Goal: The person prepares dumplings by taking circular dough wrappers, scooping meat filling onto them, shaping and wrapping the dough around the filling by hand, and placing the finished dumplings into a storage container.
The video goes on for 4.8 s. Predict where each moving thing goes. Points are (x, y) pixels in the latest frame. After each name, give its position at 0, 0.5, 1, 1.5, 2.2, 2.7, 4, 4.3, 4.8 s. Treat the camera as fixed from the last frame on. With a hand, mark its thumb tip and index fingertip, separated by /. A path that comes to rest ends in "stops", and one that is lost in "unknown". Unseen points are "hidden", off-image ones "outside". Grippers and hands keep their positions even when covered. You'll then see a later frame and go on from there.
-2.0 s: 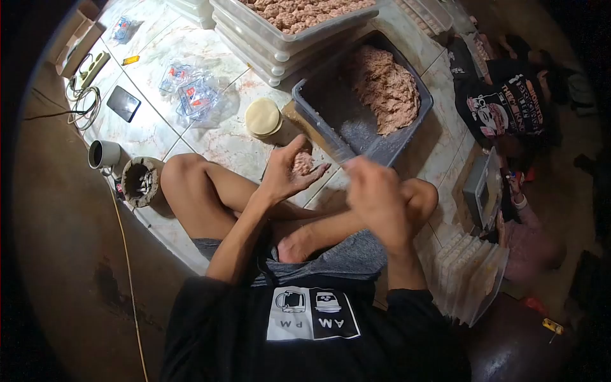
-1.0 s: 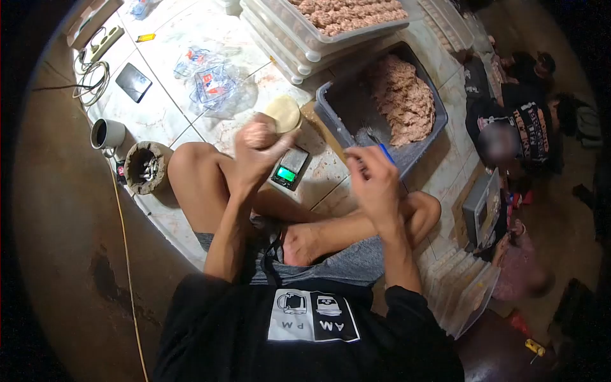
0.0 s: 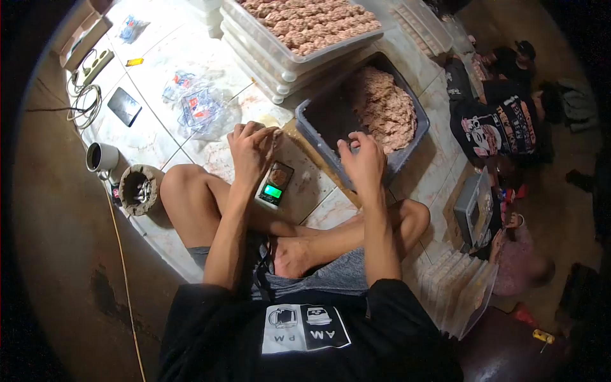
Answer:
metal fork with blue handle: (354, 142) (355, 141) (355, 141) (355, 140) (371, 143) (362, 123) (329, 178) (367, 134) (356, 117)
meat dumpling in round wrapper: hidden (218, 139) (235, 142) (253, 151) (248, 149) (265, 155) (244, 158) (262, 161) (254, 152)
left hand: (274, 135)/(274, 129) (202, 128)/(228, 118) (213, 130)/(246, 119) (249, 139)/(258, 139) (265, 140)/(266, 142) (247, 138)/(272, 132) (214, 145)/(252, 136) (239, 141)/(272, 136) (232, 137)/(265, 129)
right hand: (341, 143)/(352, 136) (381, 121)/(381, 121) (360, 117)/(360, 127) (367, 145)/(365, 141) (378, 157)/(377, 157) (368, 131)/(368, 129) (333, 177)/(330, 169) (370, 142)/(370, 132) (362, 127)/(360, 120)

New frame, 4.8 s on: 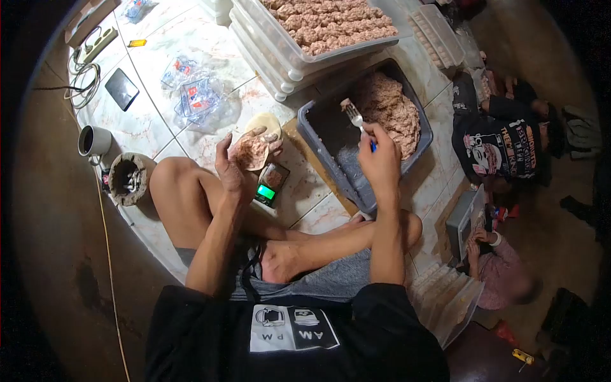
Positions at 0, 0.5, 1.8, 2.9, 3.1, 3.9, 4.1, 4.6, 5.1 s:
metal fork with blue handle: (361, 126) (287, 180) (345, 162) (317, 193) (323, 190) (338, 199) (317, 210) (319, 198) (320, 195)
meat dumpling in round wrapper: (250, 152) (260, 162) (303, 188) (298, 171) (285, 174) (286, 174) (291, 180) (295, 184) (297, 187)
left hand: (229, 134)/(264, 128) (223, 138)/(271, 141) (294, 166)/(310, 181) (316, 198)/(308, 172) (308, 190)/(300, 171) (311, 192)/(297, 181) (315, 196)/(295, 187) (299, 192)/(290, 184) (300, 195)/(295, 187)
right hand: (366, 136)/(364, 129) (295, 190)/(291, 180) (329, 180)/(325, 184) (328, 207)/(325, 199) (328, 205)/(326, 199) (335, 207)/(336, 208) (315, 211)/(315, 213) (326, 205)/(329, 211) (329, 203)/(332, 209)

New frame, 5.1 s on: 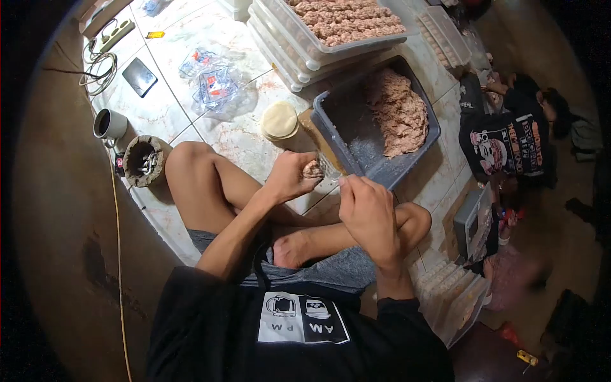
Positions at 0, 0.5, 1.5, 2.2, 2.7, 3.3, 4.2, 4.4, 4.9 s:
metal fork with blue handle: (335, 176) (332, 179) (380, 151) (364, 150) stops
meat dumpling in round wrapper: (312, 170) (314, 170) (291, 151) (268, 130) (257, 138) (271, 153) (298, 165) (295, 170) (292, 162)
left hand: (315, 178)/(311, 170) (324, 182)/(319, 172) (320, 158)/(306, 161) (295, 132)/(284, 129) (289, 133)/(274, 137) (294, 154)/(281, 150) (288, 126)/(285, 116) stops
right hand: (345, 180)/(347, 188) (345, 185)/(348, 194) (389, 155)/(391, 161) (273, 166)/(278, 153) (401, 23)/(403, 15) outside/(379, 1) (298, 171)/(300, 159) (298, 173)/(300, 165) (296, 175)/(297, 159)

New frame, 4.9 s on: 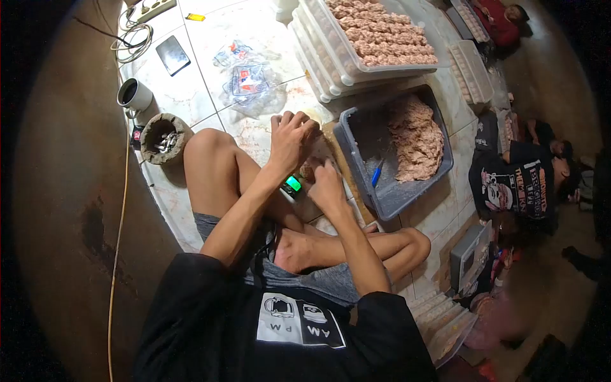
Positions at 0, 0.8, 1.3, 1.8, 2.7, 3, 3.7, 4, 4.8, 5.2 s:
metal fork with blue handle: (378, 170) (378, 170) (378, 170) (378, 170) (371, 166) (375, 163) (386, 155) (392, 151) (354, 196) (346, 194)
meat dumpling in round wrapper: (308, 170) (310, 167) (439, 30) hidden hidden hidden hidden hidden hidden hidden
meat dumpling in round wrapper: hidden (302, 129) (259, 125) (259, 123) (274, 127) (273, 131) (312, 141) (336, 175) (325, 167) (322, 161)
left hand: (314, 135)/(312, 129) (310, 120)/(311, 118) (246, 111)/(256, 111) (246, 109)/(252, 110) (271, 112)/(274, 107) (270, 114)/(275, 109) (309, 128)/(319, 124) (337, 167)/(344, 164) (307, 140)/(334, 150) (295, 130)/(331, 142)
right hand: (309, 183)/(313, 168) (310, 182)/(309, 174) (423, 24)/(435, 36) (397, 1)/(410, 21) (373, 169)/(381, 167) (410, 156)/(413, 150) (388, 141)/(384, 142) (396, 165)/(395, 159) (357, 204)/(355, 192) (351, 202)/(349, 192)

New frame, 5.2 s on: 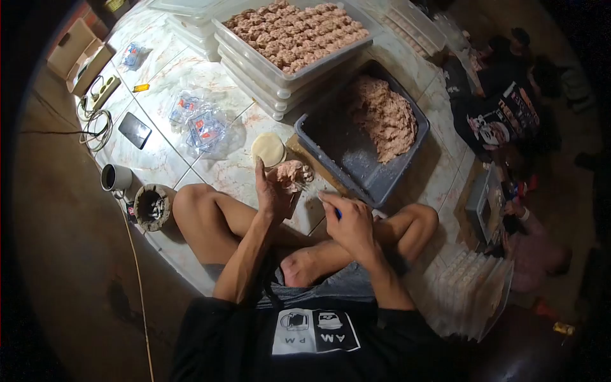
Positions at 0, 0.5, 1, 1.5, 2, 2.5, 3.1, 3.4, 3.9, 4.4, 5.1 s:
metal fork with blue handle: (323, 199) (317, 194) (321, 198) (324, 202) (339, 168) (316, 213) (321, 191) (320, 209) (339, 194) (332, 204) (360, 192)
meat dumpling in round wrapper: (292, 176) (295, 175) (298, 177) (295, 178) (313, 202) (303, 191) (297, 179) (301, 190) (301, 182) (291, 181) (304, 184)
left hand: (256, 159)/(295, 155) (259, 158)/(302, 159) (258, 162)/(299, 161) (254, 163)/(292, 153) (320, 200)/(316, 194) (316, 199)/(305, 185) (323, 195)/(307, 172) (325, 199)/(312, 186) (323, 197)/(308, 181) (318, 192)/(302, 182) (317, 192)/(306, 186)
right hand: (331, 205)/(326, 196) (325, 203)/(321, 194) (329, 204)/(326, 195) (332, 208)/(329, 195) (336, 187)/(337, 187) (318, 215)/(313, 209) (339, 208)/(335, 201) (327, 218)/(324, 215) (341, 209)/(338, 201) (338, 216)/(334, 210) (366, 203)/(366, 200)

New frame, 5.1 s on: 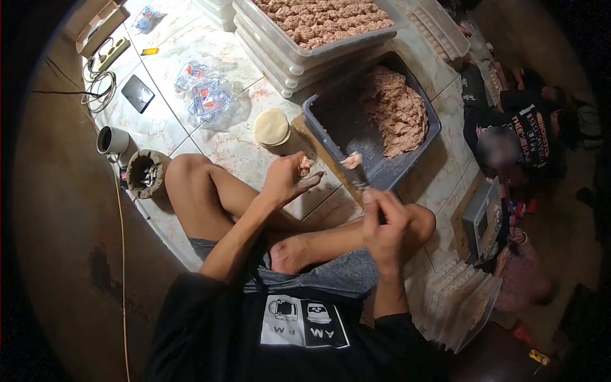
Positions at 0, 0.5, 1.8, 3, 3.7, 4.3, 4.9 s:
metal fork with blue handle: (364, 183) (373, 182) (365, 169) hidden (365, 138) (384, 149) (359, 123)
meat dumpling in round wrapper: (305, 166) (299, 164) (291, 161) (294, 173) hidden hidden hidden
round dough wrapper with filling: hidden hidden hidden hidden (296, 162) (278, 152) (297, 170)
left hand: (317, 176)/(306, 169) (315, 169)/(304, 168) (314, 176)/(302, 167) (283, 133)/(281, 120) (285, 139)/(302, 140) (296, 148)/(294, 148) (282, 146)/(308, 148)
right hand: (368, 195)/(368, 193) (371, 183)/(371, 191) (369, 180)/(366, 178) (372, 124)/(370, 126) (372, 147)/(371, 141) (393, 161)/(390, 166) (366, 130)/(364, 124)

